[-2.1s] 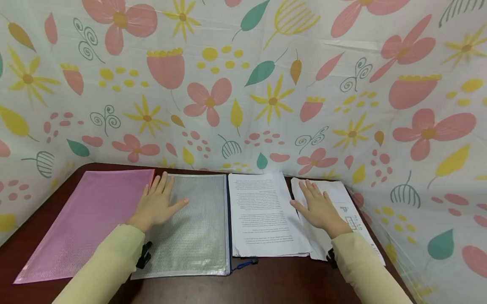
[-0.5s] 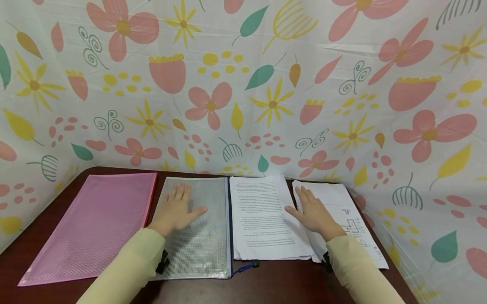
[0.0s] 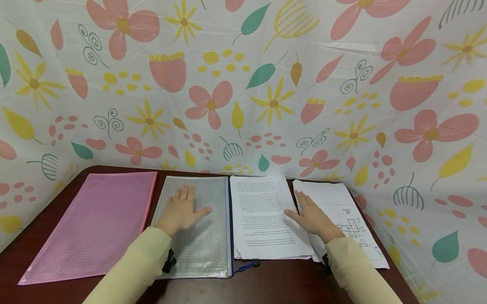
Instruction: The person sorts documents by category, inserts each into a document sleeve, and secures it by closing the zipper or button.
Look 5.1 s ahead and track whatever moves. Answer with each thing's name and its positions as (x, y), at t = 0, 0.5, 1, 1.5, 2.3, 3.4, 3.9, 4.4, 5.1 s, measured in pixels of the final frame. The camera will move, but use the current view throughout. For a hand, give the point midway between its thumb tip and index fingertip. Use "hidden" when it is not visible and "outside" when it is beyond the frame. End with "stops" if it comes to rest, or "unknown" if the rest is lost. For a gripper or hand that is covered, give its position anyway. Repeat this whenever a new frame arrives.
clear mesh document sleeve with blue zipper: (191, 227) (191, 227) (191, 227) (191, 227) (191, 227) (187, 217) stops
right hand: (299, 200) (297, 204) (298, 207) (298, 209) (303, 210) (304, 224) (308, 224) (310, 224) (305, 222)

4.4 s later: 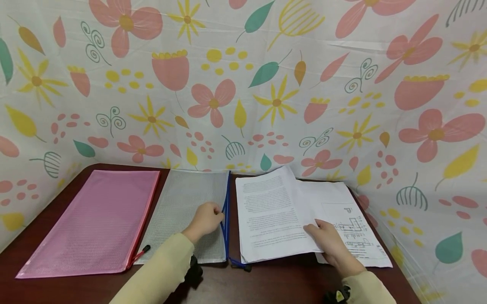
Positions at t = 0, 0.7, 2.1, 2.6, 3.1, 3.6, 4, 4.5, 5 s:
stack of printed text pages: (272, 215) (267, 214) (258, 206) stops
left hand: (228, 217) (228, 216) (229, 220) (228, 219) (228, 220) (227, 216) (229, 215) (233, 231) (236, 238)
right hand: (312, 224) (308, 222) (297, 215) stops

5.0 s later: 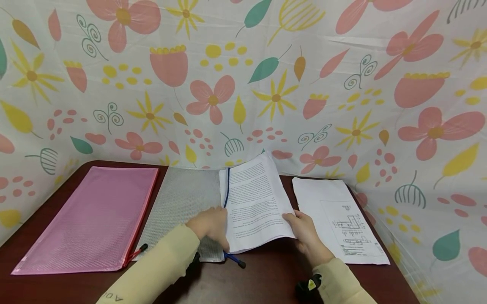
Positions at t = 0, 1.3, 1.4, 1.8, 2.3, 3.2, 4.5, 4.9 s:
left hand: (234, 235) (235, 225) (237, 223) (237, 222) (232, 221) (226, 209) stops
right hand: (292, 212) (285, 222) (286, 222) (284, 221) (289, 212) (290, 207) (287, 209) (286, 209)

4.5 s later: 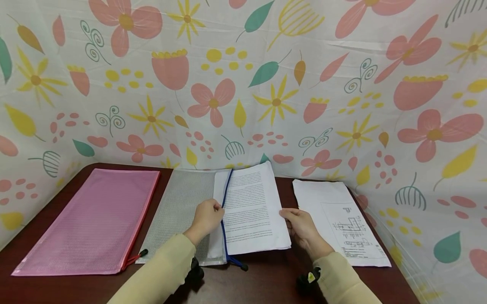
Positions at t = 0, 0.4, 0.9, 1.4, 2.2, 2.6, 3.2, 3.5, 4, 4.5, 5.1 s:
clear mesh document sleeve with blue zipper: (189, 215) (190, 214) (191, 215) (191, 215) (195, 216) (197, 215) (200, 216) (200, 216) (202, 216) stops
stack of printed text pages: (248, 209) (247, 210) (246, 211) (244, 211) (240, 211) (238, 211) (235, 212) (233, 212) (231, 213) stops
left hand: (229, 211) (230, 211) (232, 211) (232, 211) (236, 210) (238, 210) (240, 210) (241, 211) (243, 211) stops
right hand: (287, 211) (286, 212) (286, 212) (283, 212) (279, 214) (277, 214) (274, 215) (273, 216) (270, 216) (268, 218) (268, 211)

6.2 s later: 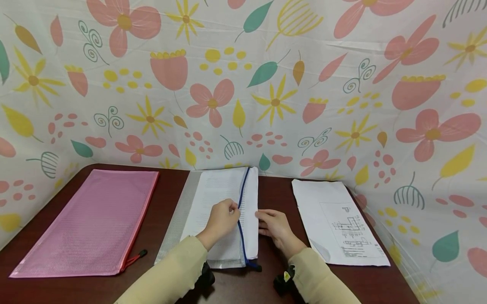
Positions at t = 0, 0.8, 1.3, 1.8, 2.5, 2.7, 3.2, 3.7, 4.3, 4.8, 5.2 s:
stack of printed text pages: (222, 214) (219, 214) (218, 214) (214, 215) stops
left hand: (246, 209) (247, 209) (246, 213) (248, 212) (249, 210) (250, 209) (251, 211) (255, 236) unknown
right hand: (263, 212) (261, 213) (260, 214) (257, 214) (257, 210) (262, 214) (252, 251) (262, 272) (261, 267) (260, 262) (260, 259)

